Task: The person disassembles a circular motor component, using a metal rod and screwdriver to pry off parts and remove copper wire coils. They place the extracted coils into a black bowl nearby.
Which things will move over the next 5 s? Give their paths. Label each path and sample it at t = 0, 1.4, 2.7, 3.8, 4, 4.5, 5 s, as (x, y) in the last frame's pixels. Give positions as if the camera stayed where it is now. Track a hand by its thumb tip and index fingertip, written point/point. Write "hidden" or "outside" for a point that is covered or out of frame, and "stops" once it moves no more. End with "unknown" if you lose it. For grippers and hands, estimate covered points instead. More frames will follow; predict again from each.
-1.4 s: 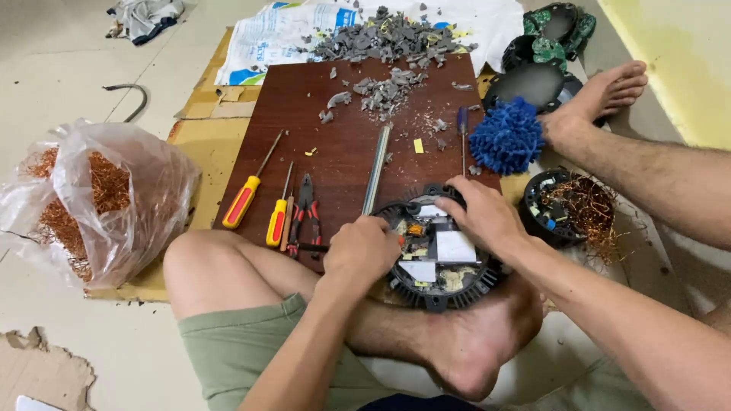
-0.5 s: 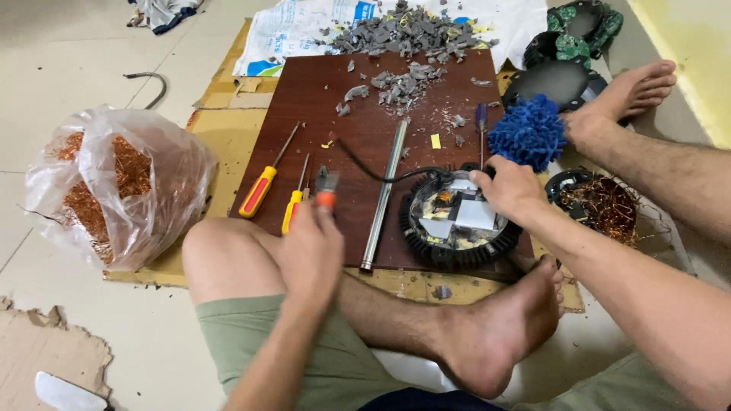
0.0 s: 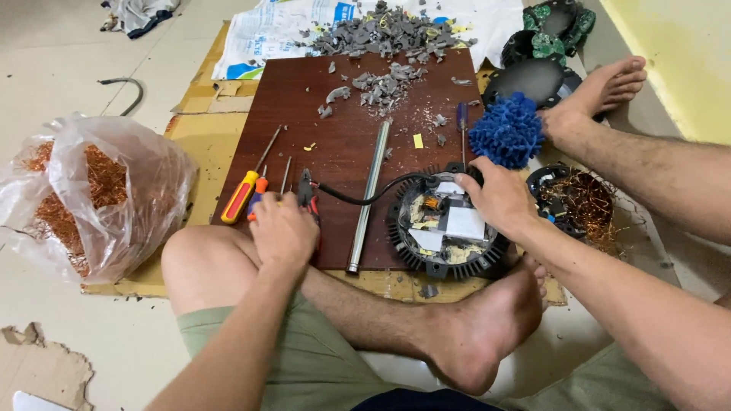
round black finned motor housing with cable: (448, 223) (446, 218) (454, 234) (454, 236) (445, 228) (458, 235) (429, 218)
long blue-handled screwdriver: (463, 123) (476, 116) (360, 254) (389, 274) (388, 241) hidden hidden
left hand: (304, 214)/(293, 211) (308, 212)/(310, 199) (363, 261)/(373, 256) (381, 286)/(390, 270) (383, 246)/(394, 243) (424, 222)/(421, 223) (474, 258)/(469, 232)
right hand: (456, 177)/(468, 168) (530, 128)/(529, 145) (448, 187)/(455, 174) (436, 184)/(451, 181) (464, 185)/(481, 180) (455, 180)/(491, 200) (558, 275)/(520, 278)

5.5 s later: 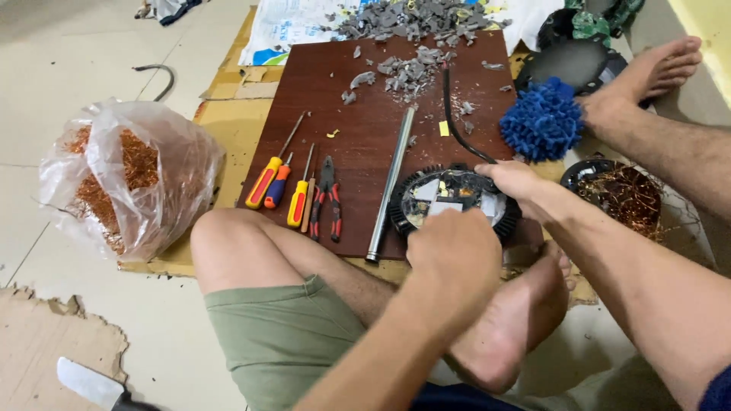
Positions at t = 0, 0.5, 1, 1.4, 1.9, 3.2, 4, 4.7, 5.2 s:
round black finned motor housing with cable: (452, 209) (463, 207) (456, 203) (460, 206) (454, 209) (465, 208) stops
long blue-handled screwdriver: hidden (474, 240) (467, 239) (460, 237) (453, 242) (468, 235) hidden hidden hidden
left hand: (468, 242)/(464, 245) (480, 274)/(467, 240) (462, 246)/(461, 237) (453, 269)/(455, 260) (448, 266)/(447, 242) (468, 246)/(468, 249) (474, 264)/(470, 267) (456, 233)/(453, 234) (483, 274)/(477, 281)
right hand: (471, 167)/(478, 171) (507, 168)/(511, 177) (489, 165)/(489, 172) (508, 175)/(524, 173) (508, 172)/(518, 167) (483, 192)/(506, 175) (494, 198)/(498, 188) (518, 186)/(534, 178) (538, 202)/(539, 188)

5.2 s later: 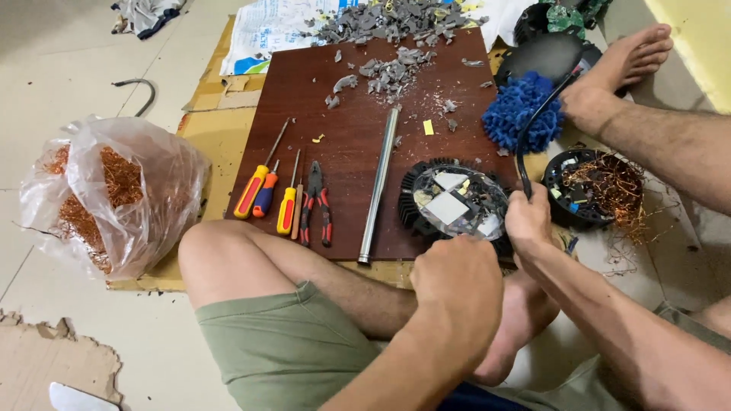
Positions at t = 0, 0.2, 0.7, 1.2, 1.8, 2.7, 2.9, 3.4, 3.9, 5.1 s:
round black finned motor housing with cable: (457, 205) (456, 206) (445, 209) (446, 206) (449, 207) (449, 208) (451, 208) (446, 208) (459, 190) (453, 207)
long blue-handled screwdriver: hidden (460, 243) (451, 248) hidden hidden hidden hidden (323, 185) (350, 194) (350, 194)
red and black pliers: (315, 201) (315, 201) (315, 201) (315, 201) (315, 201) (315, 201) (315, 201) (315, 201) (319, 186) (424, 190)
left hand: (471, 272)/(466, 279) (471, 276)/(462, 252) (447, 270)/(443, 264) (425, 258)/(433, 261) (440, 261)/(448, 269) (442, 266)/(450, 275) (444, 260)/(450, 262) (326, 208)/(324, 195) (311, 206)/(303, 212) (407, 221)/(382, 188)
right hand: (521, 197)/(522, 182) (522, 195)/(525, 180) (495, 187)/(513, 171) (462, 194)/(493, 175) (457, 188)/(494, 175) (467, 194)/(487, 165) (471, 195)/(475, 188) (489, 178)/(522, 174) (485, 189)/(502, 186) (473, 201)/(501, 158)

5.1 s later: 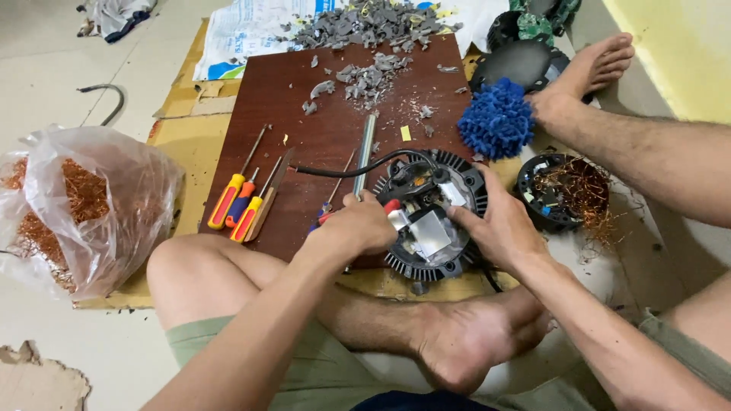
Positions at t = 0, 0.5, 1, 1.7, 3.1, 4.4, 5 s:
round black finned motor housing with cable: (429, 215) (426, 218) (431, 221) (421, 241) (430, 205) (452, 197) (457, 196)
red and black pliers: (394, 205) (376, 215) (381, 213) (368, 252) (307, 266) (309, 199) (309, 199)
shiny metal rod: (361, 177) (361, 177) (361, 177) (361, 177) (361, 177) (365, 193) (422, 217)
left hand: (385, 228)/(360, 195) (368, 242)/(363, 219) (372, 237)/(368, 216) (379, 294)/(355, 266) (346, 252)/(341, 266) (384, 238)/(357, 226) (401, 263)/(395, 289)
right hand: (448, 209)/(475, 166) (441, 183)/(441, 150) (433, 184)/(434, 155) (429, 199)/(436, 177) (450, 173)/(461, 171) (502, 152)/(500, 160) (511, 156)/(505, 162)

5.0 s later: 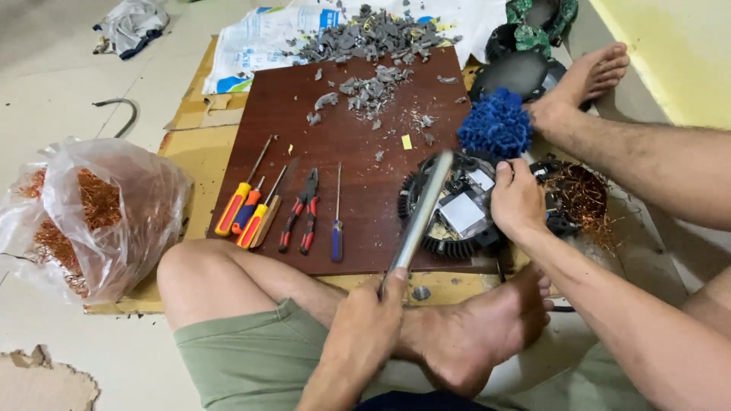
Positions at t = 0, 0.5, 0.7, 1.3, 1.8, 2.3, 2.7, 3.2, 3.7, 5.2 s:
round black finned motor housing with cable: (455, 203) (458, 203) (460, 200) (453, 215) (448, 224) (441, 221) (439, 217) (438, 219) (436, 224) (432, 230)
red and black pliers: (304, 209) (304, 209) (304, 209) (304, 209) (304, 209) (304, 209) (304, 209) (304, 209) (311, 206) (402, 235)
shiny metal rod: (418, 223) (438, 184) (425, 213) (403, 207) (384, 202) (334, 174) (336, 183) (317, 187) (331, 188) (331, 188)
left hand: (398, 268)/(394, 294) (416, 250)/(399, 275) (412, 260)/(387, 271) (381, 261)/(360, 270) (357, 258)/(329, 271) (329, 217)/(321, 232) (337, 213)/(324, 211) (321, 208)/(307, 207) (311, 229)/(291, 225) (381, 256)/(379, 245)
right hand: (506, 164)/(502, 169) (508, 160)/(503, 166) (507, 161)/(500, 171) (494, 167)/(491, 179) (484, 168)/(479, 178) (475, 172)/(476, 172) (480, 172)/(485, 173) (484, 173)/(487, 175) (475, 184)/(472, 185) (471, 183)/(464, 183)

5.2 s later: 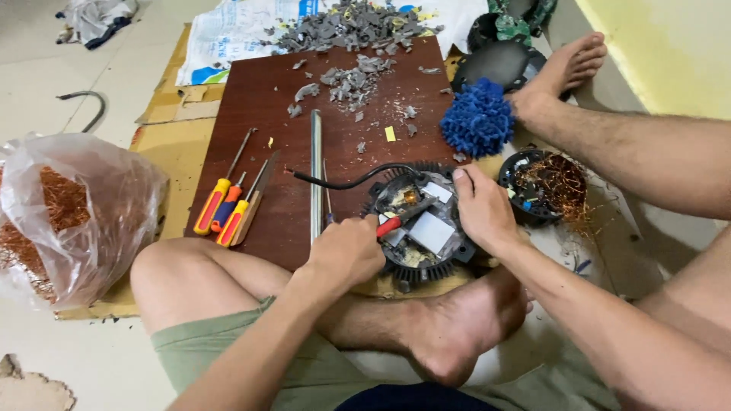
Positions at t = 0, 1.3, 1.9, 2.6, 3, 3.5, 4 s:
round black finned motor housing with cable: (420, 221) (427, 216) (414, 216) (404, 231) (402, 222) stops
red and black pliers: (391, 224) (379, 209) (394, 205) (357, 256) (336, 229) (321, 260) (318, 257)
left hand: (370, 248)/(367, 236) (398, 215)/(367, 196) (394, 224)/(375, 212) (377, 247)/(383, 247) (344, 241)/(334, 231) (342, 266)/(331, 252) (333, 252)/(324, 237)
right hand: (459, 173)/(452, 173) (471, 177)/(470, 177) (452, 177)/(455, 167) (429, 184)/(430, 180) (399, 203)/(395, 170) (389, 200)/(387, 168) (386, 189)/(390, 172)

